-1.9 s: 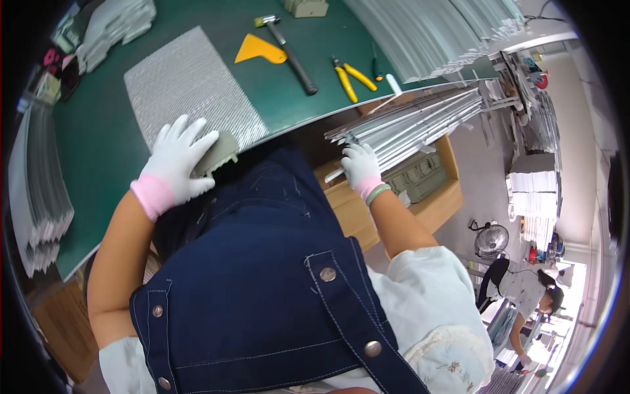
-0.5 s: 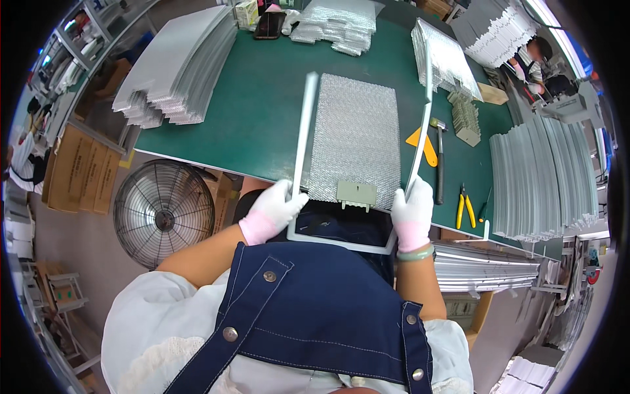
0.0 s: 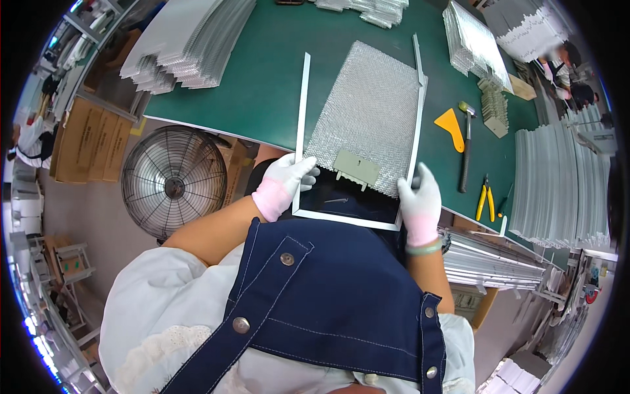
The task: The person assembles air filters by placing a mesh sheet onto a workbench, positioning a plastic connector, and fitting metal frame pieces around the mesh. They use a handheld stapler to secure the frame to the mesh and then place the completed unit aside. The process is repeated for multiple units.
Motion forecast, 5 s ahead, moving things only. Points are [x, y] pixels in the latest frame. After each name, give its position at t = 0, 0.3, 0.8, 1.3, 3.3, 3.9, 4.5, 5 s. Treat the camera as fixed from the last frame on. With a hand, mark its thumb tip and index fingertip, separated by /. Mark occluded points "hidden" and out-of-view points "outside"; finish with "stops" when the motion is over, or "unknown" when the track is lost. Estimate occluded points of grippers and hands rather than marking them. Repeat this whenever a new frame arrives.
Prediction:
silver mesh sheet: [366, 116] [366, 116] [366, 116] [366, 116] [366, 127] stops
grey-green plastic connector: [356, 168] [356, 168] [356, 168] [356, 168] [359, 187] [357, 184] stops
U-shaped metal frame strip: [415, 143] [421, 150] [418, 161] [415, 164] [421, 153] [419, 147] stops
left hand: [314, 157]/[314, 163] [303, 155]/[296, 164] [302, 175]/[303, 181] [300, 181]/[299, 186] [321, 173]/[331, 160] [319, 165]/[324, 159] [325, 162]/[330, 163] [325, 166]/[331, 167]
right hand: [403, 180]/[420, 167] [400, 197]/[416, 187] [397, 207]/[397, 203] [392, 217]/[385, 221] [404, 199]/[397, 194] [405, 191]/[396, 184] [397, 191]/[392, 190] [395, 189]/[389, 189]

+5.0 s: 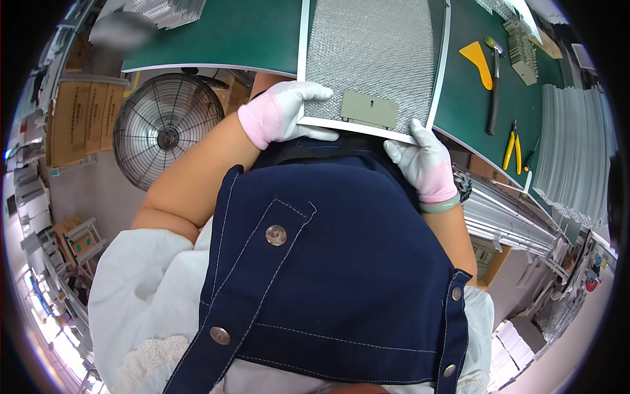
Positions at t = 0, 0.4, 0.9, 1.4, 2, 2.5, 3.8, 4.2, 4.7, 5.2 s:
silver mesh sheet: [372, 54] [368, 56] [372, 52] [369, 45] [365, 48] [371, 57] [385, 69] [388, 58] [393, 47] [401, 41]
grey-green plastic connector: [369, 109] [368, 110] [376, 107] [373, 97] [368, 110] [359, 126] [369, 149] stops
U-shaped metal frame strip: [441, 71] [439, 73] [447, 66] [447, 55] [443, 60] [442, 79] [473, 87] [478, 81] [487, 78] [499, 79]
left hand: [328, 91]/[336, 94] [323, 111]/[329, 93] [320, 84]/[333, 83] [329, 82]/[338, 88] [313, 90]/[316, 88] [309, 89]/[322, 87] [319, 102]/[329, 89] [315, 110]/[325, 96] [318, 96]/[328, 76] [320, 77]/[332, 58]
right hand: [414, 121]/[406, 119] [413, 120]/[405, 121] [431, 117]/[427, 124] [432, 108]/[430, 110] [424, 121]/[420, 128] [420, 121]/[412, 123] [447, 111]/[440, 106] [447, 113]/[440, 102] [455, 112]/[450, 92] [456, 118]/[454, 94]

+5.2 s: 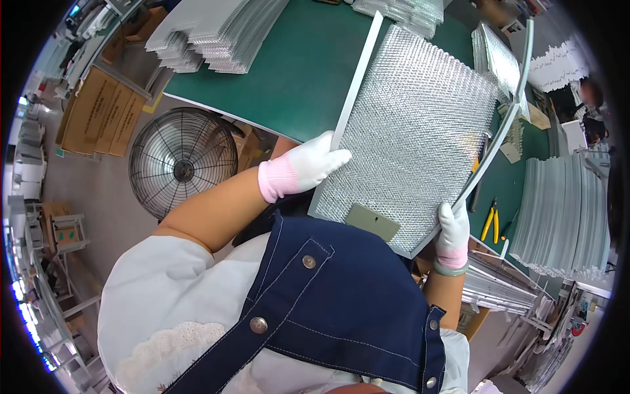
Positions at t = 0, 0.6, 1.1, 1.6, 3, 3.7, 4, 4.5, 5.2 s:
silver mesh sheet: [411, 136] [430, 122] [427, 114] [429, 102] [404, 200] [396, 193] [395, 192] stops
grey-green plastic connector: [372, 223] [373, 226] [374, 224] [373, 220] [451, 257] [456, 247] [455, 245] [451, 242] [454, 254]
U-shaped metal frame strip: [481, 171] [497, 181] [504, 181] [505, 171] [470, 172] [467, 172] [464, 169] [459, 168] [444, 145]
left hand: [346, 161]/[355, 144] [370, 122]/[376, 97] [383, 108]/[386, 88] [381, 75]/[381, 64] [458, 174]/[460, 154] [455, 178]/[442, 158] [451, 172]/[440, 155] [448, 170]/[438, 154] [433, 145]/[423, 127]
right hand: [443, 202]/[445, 181] [447, 215]/[452, 181] [446, 213]/[457, 180] [447, 205]/[457, 170] [461, 189]/[463, 181] [468, 187]/[470, 189] [471, 187]/[475, 188] [466, 182]/[475, 188] [450, 158]/[454, 168]

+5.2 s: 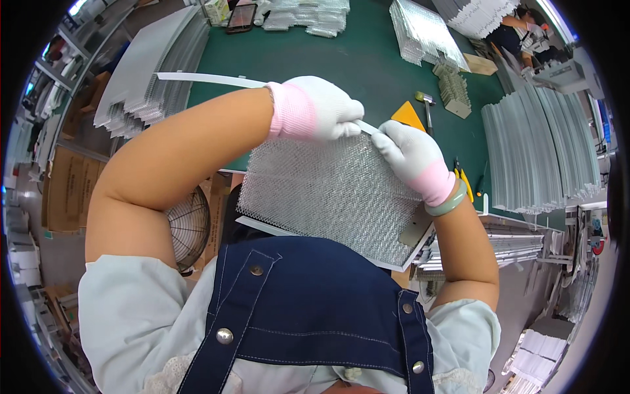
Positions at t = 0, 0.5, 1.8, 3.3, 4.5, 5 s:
silver mesh sheet: [330, 185] [326, 184] [339, 169] [269, 201] stops
grey-green plastic connector: [414, 230] [411, 225] [403, 243] [186, 221] [182, 219] [180, 216]
U-shaped metal frame strip: [366, 127] [340, 121] [370, 115] [203, 264] [195, 267] [196, 265]
left hand: [354, 132]/[341, 118] [325, 123]/[313, 117] [263, 212]/[256, 214] [265, 139]/[255, 133] [281, 143]/[273, 140] [289, 143]/[270, 144]
right hand: [376, 138]/[387, 145] [359, 131]/[351, 129] [382, 133]/[388, 138] [309, 127]/[331, 123] [310, 135]/[321, 129] [325, 131]/[348, 127]

